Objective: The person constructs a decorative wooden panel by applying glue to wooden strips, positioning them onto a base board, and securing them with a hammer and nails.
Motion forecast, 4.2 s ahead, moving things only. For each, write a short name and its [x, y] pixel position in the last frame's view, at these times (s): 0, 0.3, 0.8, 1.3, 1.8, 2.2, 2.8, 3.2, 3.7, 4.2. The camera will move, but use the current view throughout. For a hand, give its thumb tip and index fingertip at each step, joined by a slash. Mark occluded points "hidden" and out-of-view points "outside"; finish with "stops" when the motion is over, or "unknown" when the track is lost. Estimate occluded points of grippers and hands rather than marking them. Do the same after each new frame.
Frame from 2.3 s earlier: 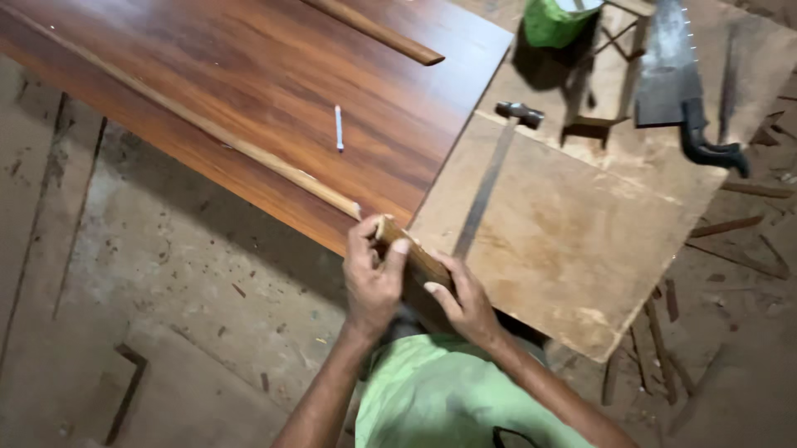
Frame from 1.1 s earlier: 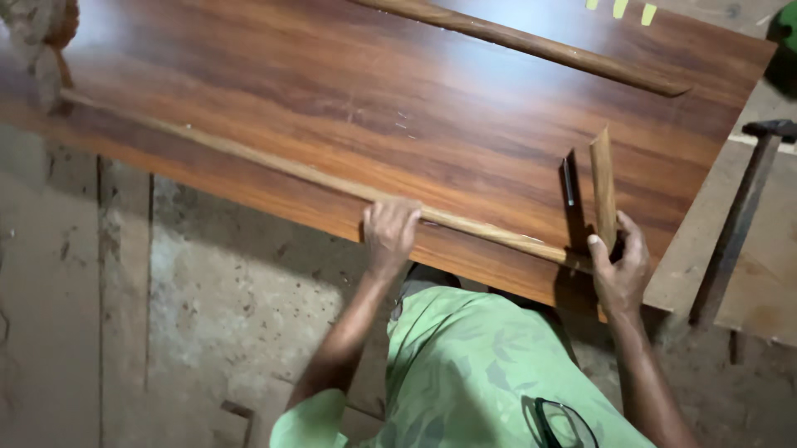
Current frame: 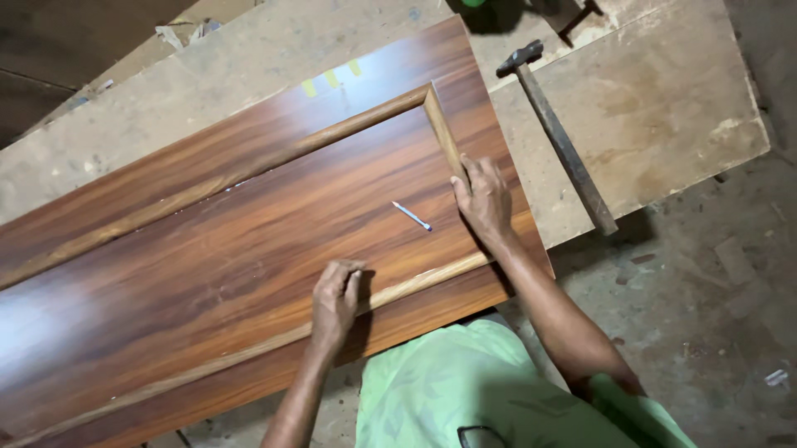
short mitred wooden strip: [455, 162] [455, 167] [453, 162] [454, 170] [459, 172] [459, 172] [460, 174] [461, 176] [458, 171] [462, 177]
hammer with wooden handle: [559, 139] [559, 139] [559, 139] [559, 139] [557, 152] [545, 293] [548, 315] [561, 334] [527, 322] [537, 330]
left hand: [357, 272]/[361, 265] [395, 272]/[400, 263] [446, 165]/[444, 155] [446, 158]/[447, 154] [465, 216]/[471, 213] [454, 242]/[460, 230] [482, 232]/[485, 230] [484, 233]/[484, 232] [481, 230]/[481, 224] [476, 221]/[485, 214]
right hand: [455, 179]/[464, 154] [451, 179]/[461, 155] [449, 174]/[459, 148] [497, 226]/[496, 215] [564, 187]/[575, 186] [518, 330]/[526, 329] [511, 353]/[519, 345] [536, 353]/[550, 332] [514, 329]/[523, 301] [522, 340]/[537, 315]

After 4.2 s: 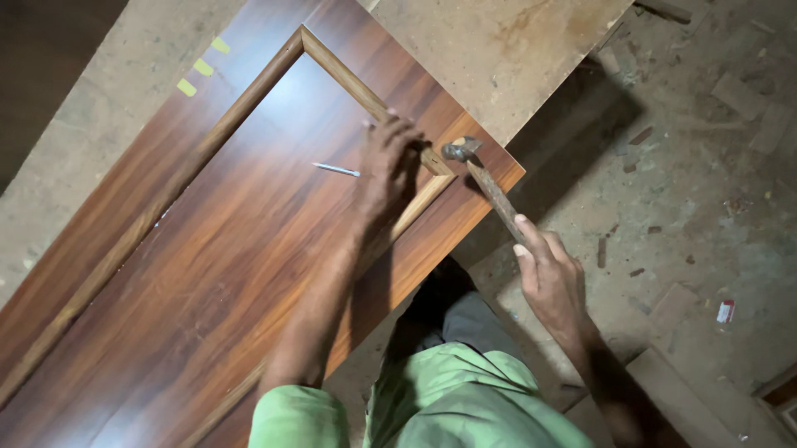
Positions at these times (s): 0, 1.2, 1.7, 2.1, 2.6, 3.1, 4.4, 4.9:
hammer with wooden handle: [513, 224] [509, 222] [511, 221] [458, 218] [482, 183] [475, 97] [452, 134] [445, 122]
left hand: [419, 150]/[424, 139] [410, 151]/[413, 136] [381, 217]/[364, 191] [230, 286]/[228, 285] [257, 247]/[246, 244] [311, 95]/[309, 76] [330, 63]/[332, 61] [333, 63]/[333, 62]
right hand: [519, 250]/[521, 216] [511, 247]/[520, 221] [531, 250]/[540, 224] [486, 245]/[487, 209] [500, 216]/[503, 183] [497, 136]/[500, 103] [472, 172]/[482, 139] [468, 160]/[475, 131]

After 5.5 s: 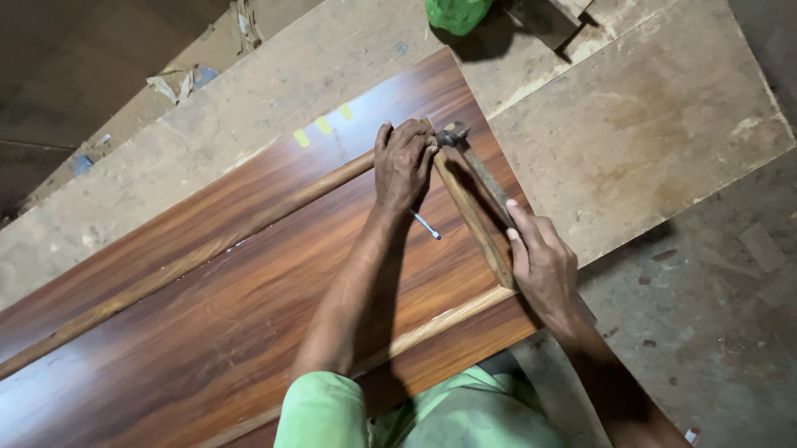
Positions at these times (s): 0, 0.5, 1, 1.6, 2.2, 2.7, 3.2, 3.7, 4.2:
hammer with wooden handle: [506, 208] [515, 213] [516, 208] [491, 215] [556, 262] [557, 284] [584, 320] [578, 319] [570, 316]
left hand: [435, 147]/[432, 142] [466, 191]/[462, 176] [479, 234]/[478, 206] [477, 227]/[476, 199] [271, 312]/[275, 306] [281, 327]/[274, 327] [401, 245]/[405, 235] [462, 206]/[463, 207] [461, 195]/[463, 198]
right hand: [512, 227]/[511, 195] [522, 237]/[524, 206] [516, 230]/[522, 204] [494, 239]/[497, 206] [556, 290]/[572, 266] [557, 304]/[571, 275] [577, 339]/[593, 311] [573, 347]/[591, 319] [566, 340]/[583, 312]

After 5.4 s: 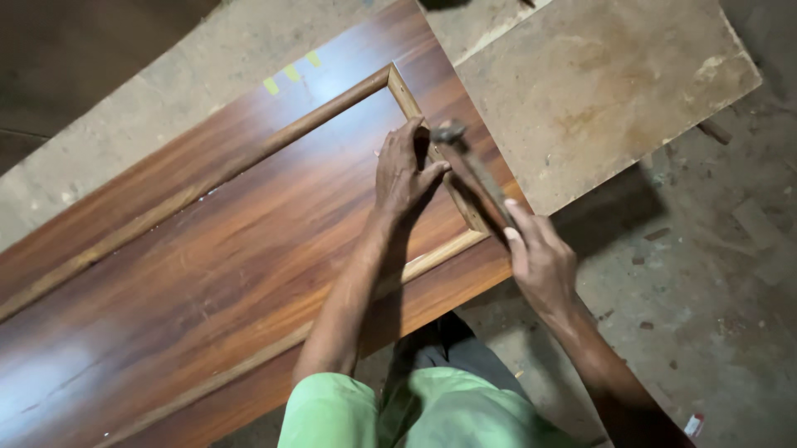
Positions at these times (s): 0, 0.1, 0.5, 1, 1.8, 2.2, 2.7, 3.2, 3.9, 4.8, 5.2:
short mitred wooden strip: [436, 152] [435, 151] [436, 152] [437, 153] [397, 139] [454, 107] [515, 96] [531, 87] [530, 102] [530, 104] [524, 106]
hammer with wooden handle: [504, 209] [522, 210] [537, 220] [552, 150] [560, 145] stops
left hand: [449, 166]/[420, 115] [449, 167]/[419, 114] [448, 168]/[419, 114] [440, 149]/[436, 148] [347, 146]/[362, 148] [420, 126]/[428, 118] [461, 144]/[470, 134] [486, 133]/[492, 116] [497, 139]/[502, 127] [492, 146]/[497, 135] [486, 150]/[485, 146]
right hand: [511, 228]/[511, 199] [520, 229]/[532, 207] [533, 235]/[550, 218] [534, 170]/[539, 139] [483, 176]/[458, 149] [524, 129]/[506, 102] outside outside outside outside outside

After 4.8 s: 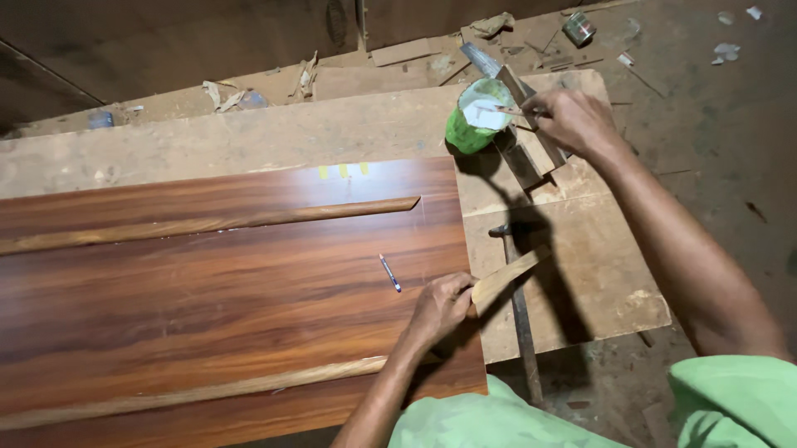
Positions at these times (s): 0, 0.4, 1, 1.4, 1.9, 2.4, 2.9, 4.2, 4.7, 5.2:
short mitred wooden strip: [508, 274] [502, 272] [502, 271] [508, 269] [504, 271] [504, 279] [504, 293] [493, 298] stops
wooden glue spreader stick: [517, 113] [508, 127] [502, 132] [509, 132] [519, 117] [524, 114] [527, 128] [557, 294] [561, 285] [565, 276]
left hand: [470, 290]/[477, 283] [464, 290]/[465, 286] [459, 290]/[457, 293] [468, 286]/[468, 284] [455, 296]/[458, 294] [462, 303]/[458, 305] [469, 307]/[476, 302] [451, 337]/[453, 335] [449, 341]/[451, 336] [447, 344]/[447, 341]
right hand: [535, 116]/[524, 109] [533, 126]/[516, 122] [525, 134]/[510, 130] [524, 132]/[520, 137] [531, 124]/[525, 123] [529, 128]/[529, 104] [535, 144]/[534, 119] [559, 312]/[559, 296] [562, 301]/[559, 283] [566, 290]/[561, 273]

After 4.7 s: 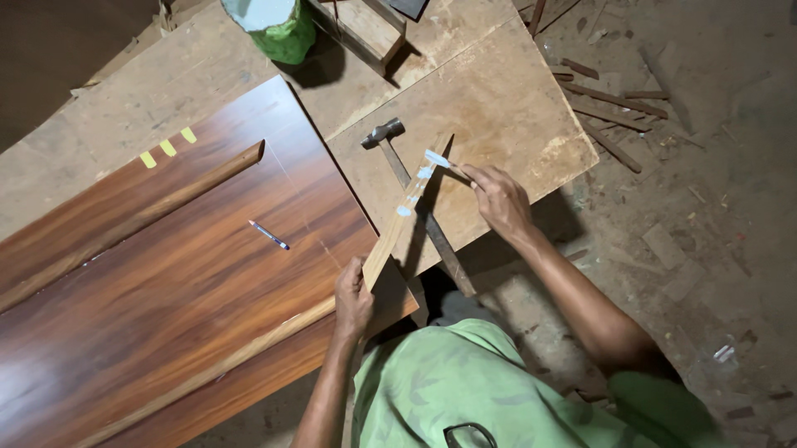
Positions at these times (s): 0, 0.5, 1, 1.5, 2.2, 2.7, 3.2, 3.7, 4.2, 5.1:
short mitred wooden strip: [406, 209] [403, 210] [401, 210] [400, 210] [404, 207] [407, 202] [410, 200] [408, 199] [389, 201] [395, 194]
wooden glue spreader stick: [460, 172] [460, 160] [466, 140] [470, 145] [440, 205] [452, 188] [434, 215] [434, 219] [410, 131] outside
left hand: [374, 270]/[376, 265] [375, 273]/[375, 270] [374, 274]/[372, 274] [373, 273]/[373, 270] [377, 272]/[375, 275] [381, 265]/[382, 265] [384, 258]/[383, 259] [382, 252]/[380, 254] [367, 243]/[369, 237] [358, 252]/[357, 238]
right hand: [475, 185]/[466, 167] [477, 171]/[464, 154] [482, 155]/[472, 137] [488, 158]/[477, 142] [470, 198]/[446, 190] [473, 201]/[459, 183] [453, 228]/[442, 213] [454, 233]/[440, 215] [436, 149]/[423, 126] outside

